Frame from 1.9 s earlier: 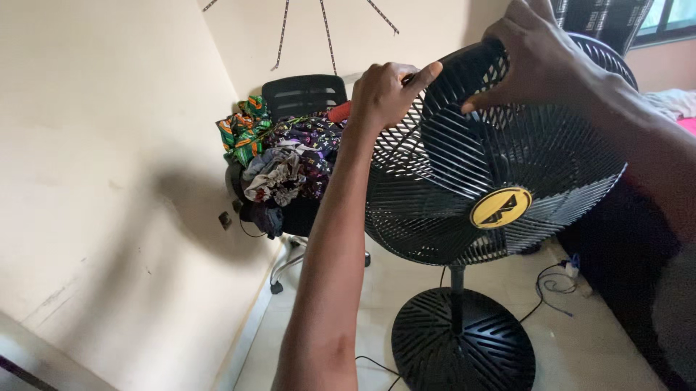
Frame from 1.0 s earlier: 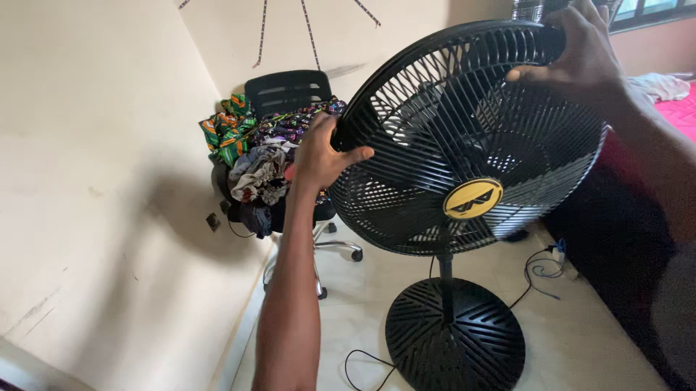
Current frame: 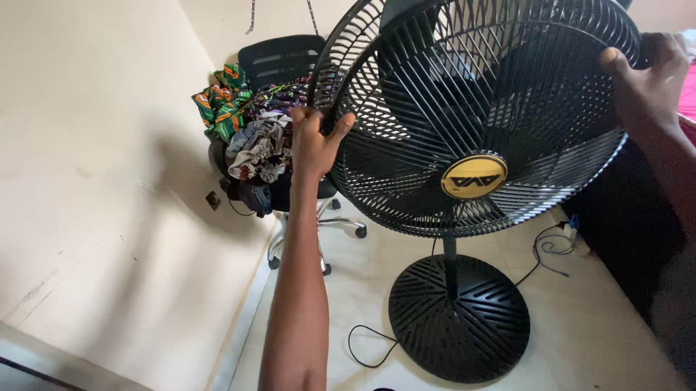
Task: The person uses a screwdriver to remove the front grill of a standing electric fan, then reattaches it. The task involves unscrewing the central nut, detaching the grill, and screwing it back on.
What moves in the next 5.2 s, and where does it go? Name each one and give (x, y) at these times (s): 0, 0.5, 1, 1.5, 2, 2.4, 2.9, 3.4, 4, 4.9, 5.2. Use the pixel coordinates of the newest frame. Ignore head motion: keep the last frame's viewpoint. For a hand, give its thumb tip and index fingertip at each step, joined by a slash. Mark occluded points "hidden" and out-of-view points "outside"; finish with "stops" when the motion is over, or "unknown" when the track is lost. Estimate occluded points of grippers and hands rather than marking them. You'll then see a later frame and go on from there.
black round front fan grill with yellow badge: (476, 130) (477, 117) (475, 115) (473, 114) (479, 109) (480, 117) (481, 107) (488, 116) (485, 117) stops
red-handled screwdriver: hidden hidden hidden (253, 126) (286, 147) (292, 153) (301, 161) (309, 169) (314, 184) (298, 133) (296, 102)
left hand: (354, 119)/(329, 119) (335, 84)/(322, 91) (327, 74)/(317, 112) (340, 57)/(317, 93) (329, 68)/(319, 104) (326, 94)/(323, 122) (321, 111)/(329, 123) (352, 107)/(337, 105) (360, 124)/(330, 114) (386, 100)/(356, 63) (393, 78)/(366, 16)
right hand: (613, 71)/(635, 68) (623, 32)/(630, 49) (606, 46)/(632, 58) (608, 52)/(623, 58) (615, 42)/(631, 36) (593, 29)/(614, 19) outside/(575, 5) outside/(550, 9) outside/(539, 2) (641, 28)/(628, 53) (664, 70)/(617, 77)

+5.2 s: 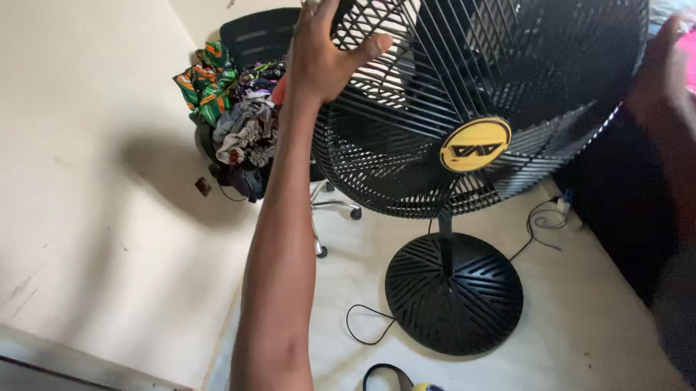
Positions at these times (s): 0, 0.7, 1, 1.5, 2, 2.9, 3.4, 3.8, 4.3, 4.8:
black round front fan grill with yellow badge: (478, 96) (479, 101) (476, 104) (478, 103) (472, 92) (472, 106) (480, 99) (475, 104) (485, 99) (487, 112)
red-handled screwdriver: (281, 90) hidden hidden hidden hidden (267, 101) (280, 91) (289, 83) (301, 72) (303, 91)
left hand: (384, 58)/outside (381, 65)/outside (370, 73)/outside (369, 73)/(345, 7) (367, 74)/(343, 18) (362, 1)/(344, 12) outside outside outside/(370, 2) outside/(361, 20)
right hand: (672, 36)/(620, 46) (613, 134)/(579, 132) (571, 164)/(558, 171) (567, 161)/(557, 160) (565, 160)/(551, 159) (589, 154)/(564, 145) (584, 155)/(567, 157) (567, 166)/(546, 160) (560, 171)/(532, 154) (568, 179)/(543, 163)

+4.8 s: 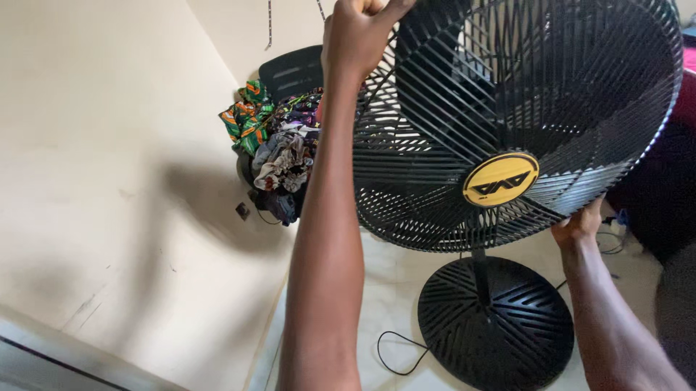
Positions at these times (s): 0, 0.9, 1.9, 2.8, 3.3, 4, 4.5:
black round front fan grill with yellow badge: (509, 122) (498, 119) (487, 105) (486, 95) (501, 96) (492, 17) outside
red-handled screwdriver: (321, 110) hidden (368, 246) (359, 210) (354, 215) (358, 165) (354, 176)
left hand: (407, 3)/(374, 40) (324, 95)/(328, 106) (349, 213)/(354, 205) (340, 169)/(350, 168) (339, 164)/(351, 165) (344, 123)/(340, 119) (310, 129)/(317, 128)
right hand: (605, 188)/(575, 172) (606, 181)/(580, 169) (612, 164)/(589, 164) (678, 102)/(645, 119) (678, 20)/(654, 45) outside outside

